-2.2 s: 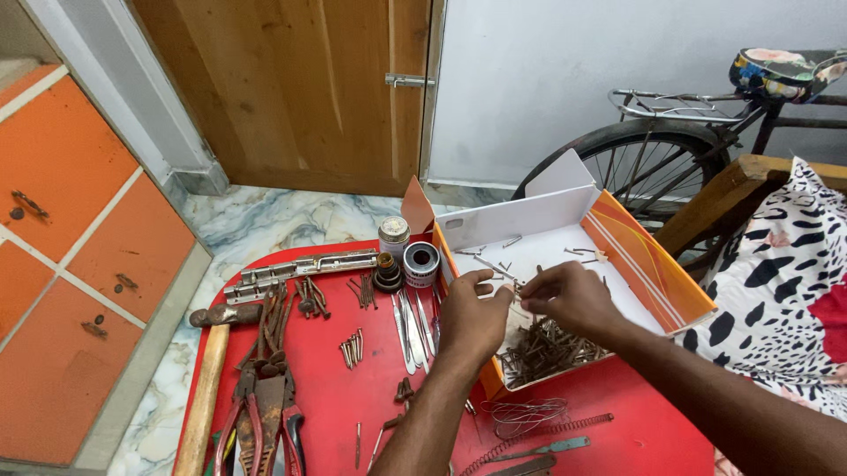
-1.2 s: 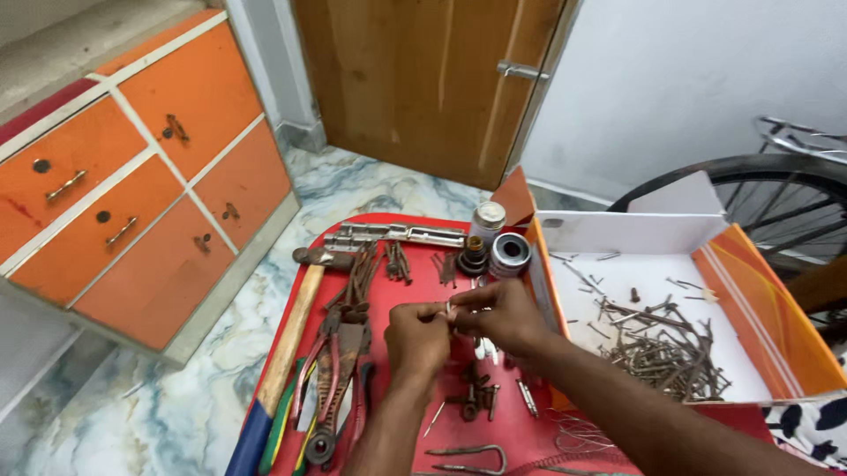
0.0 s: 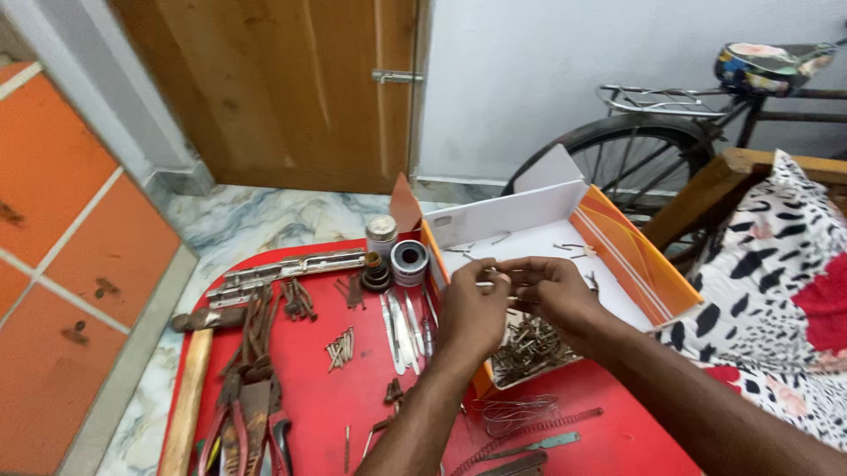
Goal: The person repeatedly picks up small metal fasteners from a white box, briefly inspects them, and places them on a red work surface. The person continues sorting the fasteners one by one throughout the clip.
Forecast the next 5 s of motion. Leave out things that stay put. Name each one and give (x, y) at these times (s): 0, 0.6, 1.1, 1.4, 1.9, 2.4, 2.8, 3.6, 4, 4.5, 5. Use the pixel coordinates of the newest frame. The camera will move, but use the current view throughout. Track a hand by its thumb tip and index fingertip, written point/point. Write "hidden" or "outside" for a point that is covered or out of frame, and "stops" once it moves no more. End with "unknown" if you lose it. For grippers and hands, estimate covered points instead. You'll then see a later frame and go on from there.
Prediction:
long steel nail: hidden hidden (521, 282) (518, 259) (452, 273) (351, 421) (347, 441) (345, 445) stops
left hand: (503, 279)/(490, 267) (527, 295)/(515, 283) (512, 282)/(508, 271) (513, 262)/(515, 248) (431, 282)/(439, 274) (333, 430)/(337, 428) (330, 457)/(320, 442) (371, 357)/(369, 347) (529, 304)/(526, 288) (507, 300)/(516, 286) (469, 311)/(473, 292)
right hand: (521, 292)/(501, 273) (531, 340)/(532, 328) (537, 288)/(530, 264) (524, 274)/(523, 256) (458, 273)/(454, 251) (349, 429)/(343, 404) (370, 454)/(357, 430) (387, 380)/(371, 350) (551, 353)/(560, 349) (535, 318)/(525, 301) (515, 328)/(512, 313)

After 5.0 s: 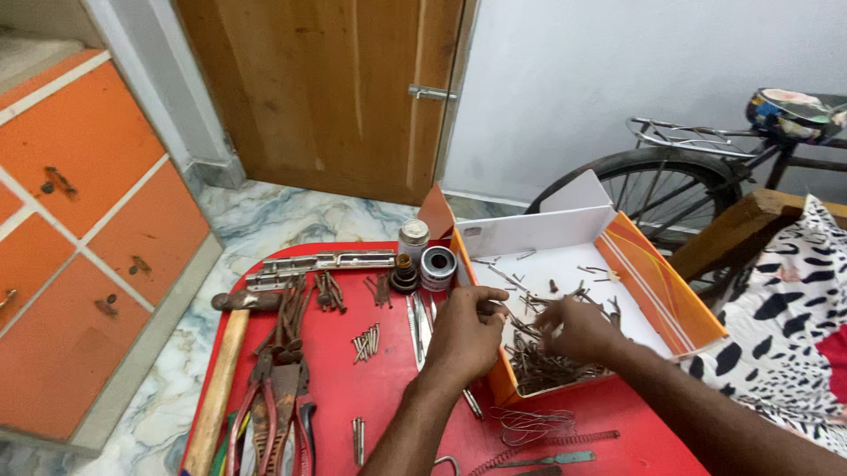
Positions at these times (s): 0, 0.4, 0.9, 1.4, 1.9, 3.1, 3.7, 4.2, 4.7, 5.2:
small steel nail: hidden hidden hidden (467, 284) (355, 350) hidden hidden hidden hidden hidden
long rusty screw: hidden hidden hidden hidden hidden hidden (488, 282) (342, 302) (327, 293) (316, 301)
left hand: (501, 316)/(505, 298) (502, 320)/(503, 309) (482, 325)/(484, 312) (465, 295)/(456, 275) (352, 354)/(349, 346) (533, 309)/(530, 296) (479, 280)/(478, 267) (340, 302)/(329, 298) (319, 295)/(312, 289) (475, 273)/(471, 263)
right hand: (538, 340)/(535, 325) (519, 350)/(526, 346) (500, 341)/(506, 339) (469, 297)/(470, 282) (364, 360)/(365, 350) (547, 354)/(542, 343) (498, 267)/(481, 266) (348, 308)/(338, 300) (339, 304)/(325, 292) (499, 281)/(489, 270)

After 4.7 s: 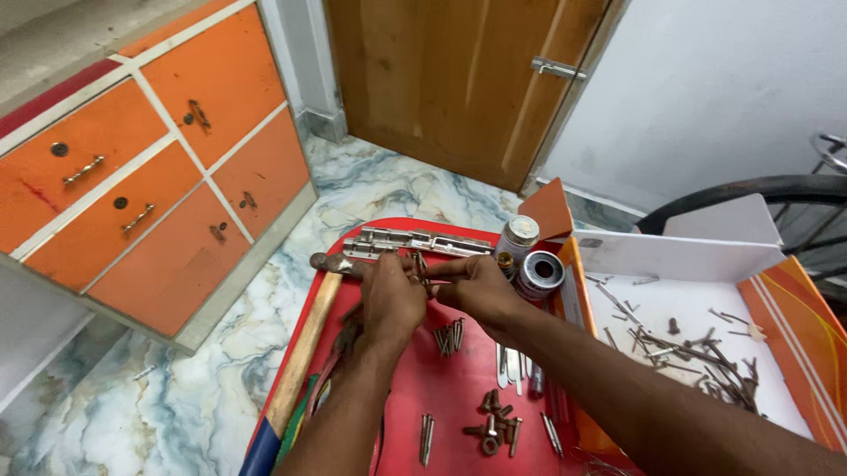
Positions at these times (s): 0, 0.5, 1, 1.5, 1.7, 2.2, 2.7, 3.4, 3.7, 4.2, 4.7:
rusty screw: hidden hidden hidden (665, 327) (599, 287) (433, 273) hidden hidden hidden hidden hidden
long steel nail: hidden hidden hidden hidden hidden hidden hidden hidden hidden (541, 374) (468, 402)
left hand: (415, 278)/(408, 269) (605, 305)/(599, 289) (674, 360)/(667, 344) (675, 331)/(669, 321) (599, 293)/(594, 277) (436, 275)/(433, 271) (486, 273)/(481, 263) (671, 370)/(663, 352) (618, 370)/(616, 355) (543, 392)/(540, 361) (470, 416)/(468, 396)
right hand: (434, 293)/(421, 277) (625, 317)/(612, 299) (671, 438)/(657, 419) (673, 337)/(667, 326) (608, 278)/(604, 270) (441, 280)/(434, 271) (486, 279)/(473, 263) (645, 400)/(643, 391) (629, 427)/(635, 417) (568, 388)/(543, 373) (487, 430)/(473, 411)

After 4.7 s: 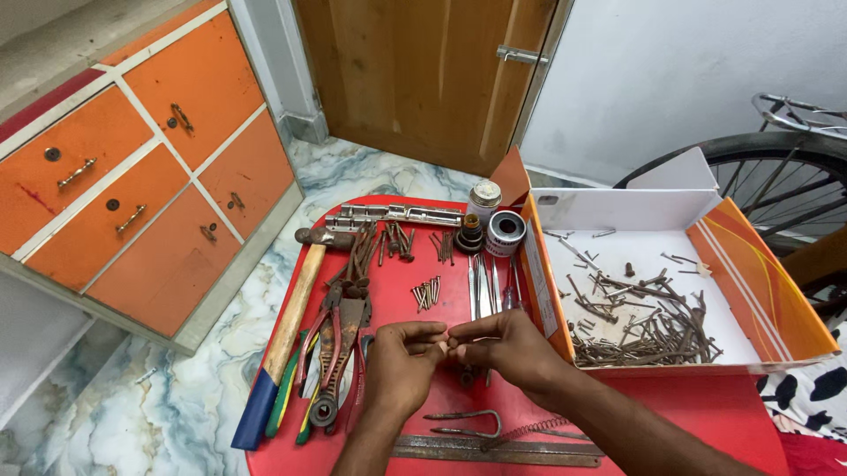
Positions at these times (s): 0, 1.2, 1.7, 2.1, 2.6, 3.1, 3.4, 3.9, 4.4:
long steel nail: (446, 342) (416, 373) stops
thick rusty screw: hidden hidden (628, 263) (491, 230) (398, 234) hidden hidden hidden hidden
small steel nail: hidden hidden hidden hidden hidden hidden hidden (585, 273) (477, 251)
left hand: (445, 346)/(443, 331) (621, 268)/(622, 256) (606, 254)/(608, 244) (488, 237)/(485, 237) (396, 235)/(380, 225) (500, 219)/(503, 211) (584, 238)/(585, 225) (570, 248)/(568, 236) (476, 252)/(471, 252)
right hand: (459, 354)/(448, 343) (608, 311)/(602, 306) (641, 269)/(625, 264) (495, 235)/(488, 231) (401, 240)/(396, 226) (512, 224)/(504, 213) (585, 274)/(577, 259) (591, 277)/(592, 275) (479, 257)/(478, 261)

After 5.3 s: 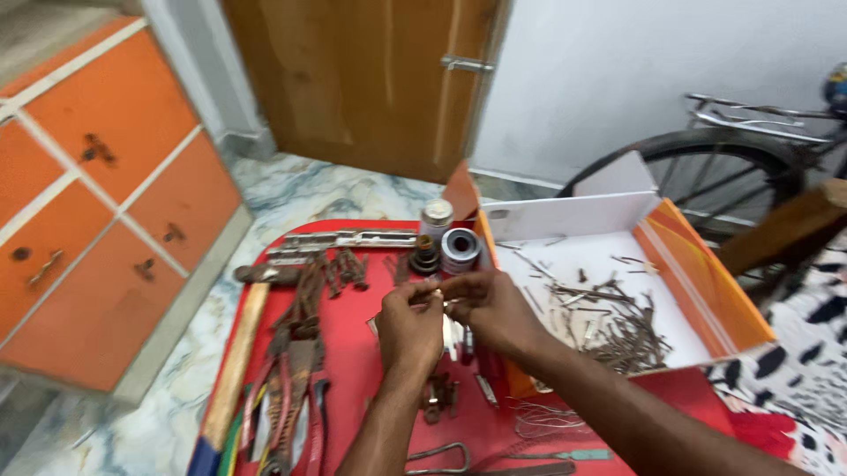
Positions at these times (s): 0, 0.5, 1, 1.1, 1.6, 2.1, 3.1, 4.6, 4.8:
small steel nail: (404, 322) (395, 338) (395, 338) (395, 338) (395, 338) (395, 338) (395, 338) hidden hidden
small steel nail: hidden hidden (541, 293) (531, 283) (391, 317) hidden hidden hidden hidden
left hand: (439, 296)/(434, 289) (567, 299)/(560, 287) (538, 293)/(530, 277) (534, 288)/(525, 273) (399, 318)/(392, 314) (391, 317)/(383, 308) (551, 305)/(543, 284) (412, 304)/(407, 293) (477, 271)/(470, 261)
right hand: (454, 313)/(442, 294) (559, 330)/(564, 328) (544, 302)/(537, 292) (536, 293)/(531, 279) (406, 329)/(403, 321) (404, 330)/(397, 312) (561, 311)/(561, 302) (434, 321)/(426, 311) (482, 282)/(471, 268)

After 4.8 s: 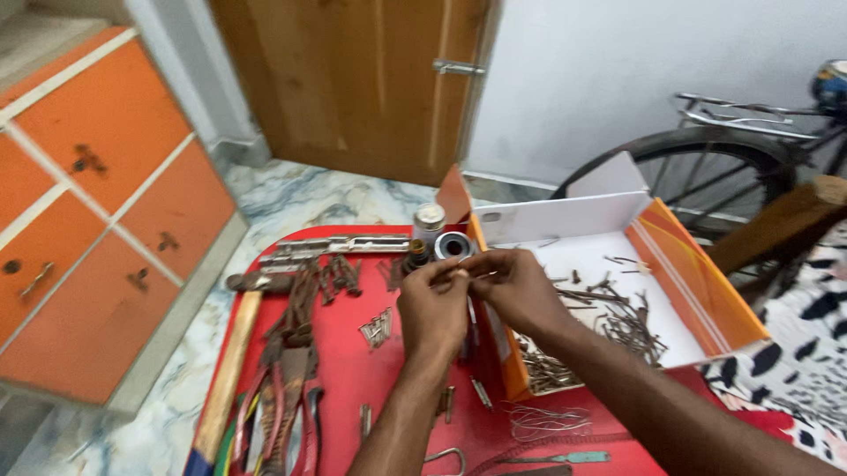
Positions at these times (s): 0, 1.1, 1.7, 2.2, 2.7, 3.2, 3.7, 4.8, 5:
thin rusty nail: hidden (480, 277) (389, 321) (396, 277) hidden hidden hidden hidden hidden
short rusty bolt: hidden hidden hidden hidden hidden hidden (535, 318) (416, 394) (425, 395)
left hand: (464, 274)/(458, 264) (467, 288)/(469, 274) (387, 327)/(379, 316) (392, 269)/(390, 264) (440, 256)/(437, 250) (544, 253)/(545, 271) (525, 269)/(522, 268) (405, 390)/(407, 381) (415, 384)/(415, 374)
right hand: (470, 284)/(459, 270) (496, 262)/(487, 259) (392, 324)/(390, 319) (403, 291)/(393, 278) (458, 277)/(447, 264) (550, 347)/(549, 332) (539, 328)/(544, 325) (426, 404)/(414, 391) (439, 397)/(426, 384)

